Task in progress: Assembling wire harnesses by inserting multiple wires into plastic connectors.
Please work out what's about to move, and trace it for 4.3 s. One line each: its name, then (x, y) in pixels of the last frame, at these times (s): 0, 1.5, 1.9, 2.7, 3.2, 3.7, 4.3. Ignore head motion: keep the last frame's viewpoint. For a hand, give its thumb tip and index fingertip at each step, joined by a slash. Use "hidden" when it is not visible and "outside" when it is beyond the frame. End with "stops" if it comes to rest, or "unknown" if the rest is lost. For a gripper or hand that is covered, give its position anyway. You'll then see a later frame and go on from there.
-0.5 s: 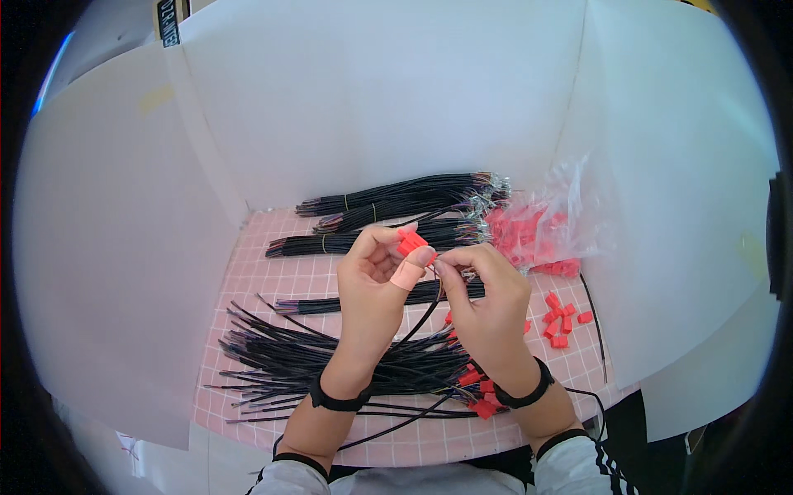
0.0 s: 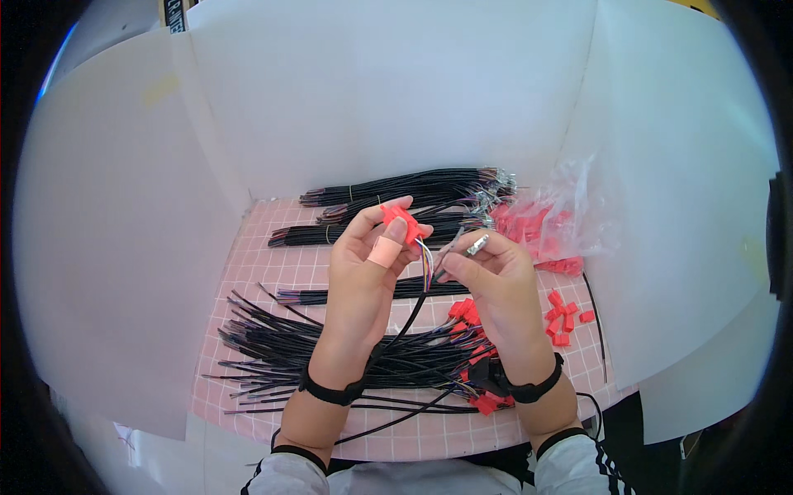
red plastic connector: (401, 223) (417, 240) stops
black cable with colored wires: (408, 324) (403, 323) (413, 325) (418, 314) (419, 322) (431, 331) (429, 327)
left hand: (401, 219)/(406, 202) (426, 241)/(418, 219) (431, 243)/(422, 220) (439, 242)/(420, 220) (436, 237)/(421, 228) (442, 241)/(424, 241) (441, 239)/(421, 237)
right hand: (449, 260)/(446, 249) (443, 288)/(439, 303) (441, 271)/(453, 264) (452, 257)/(456, 253) stops

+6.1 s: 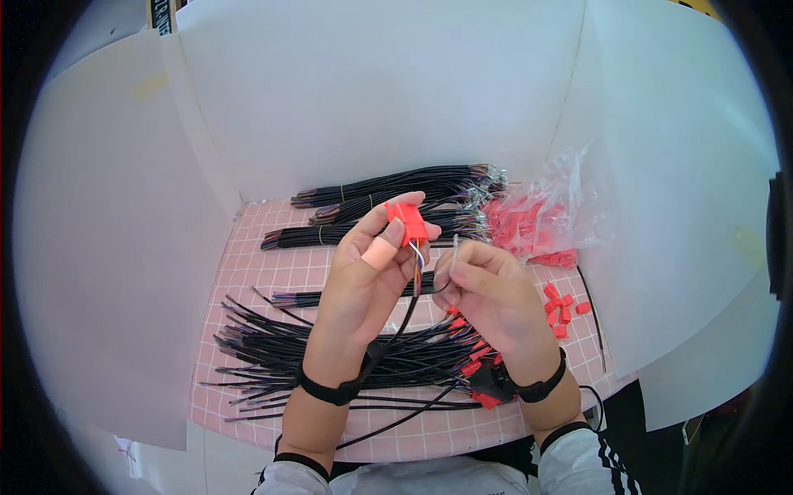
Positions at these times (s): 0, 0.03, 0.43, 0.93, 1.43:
red plastic connector: (408, 224) (410, 225) (425, 233) (431, 239) (439, 245)
black cable with colored wires: (404, 324) (400, 324) (401, 330) (406, 334) (416, 338)
left hand: (394, 218)/(416, 198) (394, 220)/(417, 199) (411, 226)/(434, 210) (422, 238)/(441, 213) (431, 243)/(447, 212)
right hand: (464, 266)/(457, 268) (464, 268)/(456, 271) (447, 284)/(443, 295) (449, 273)/(440, 289) (460, 273)/(452, 290)

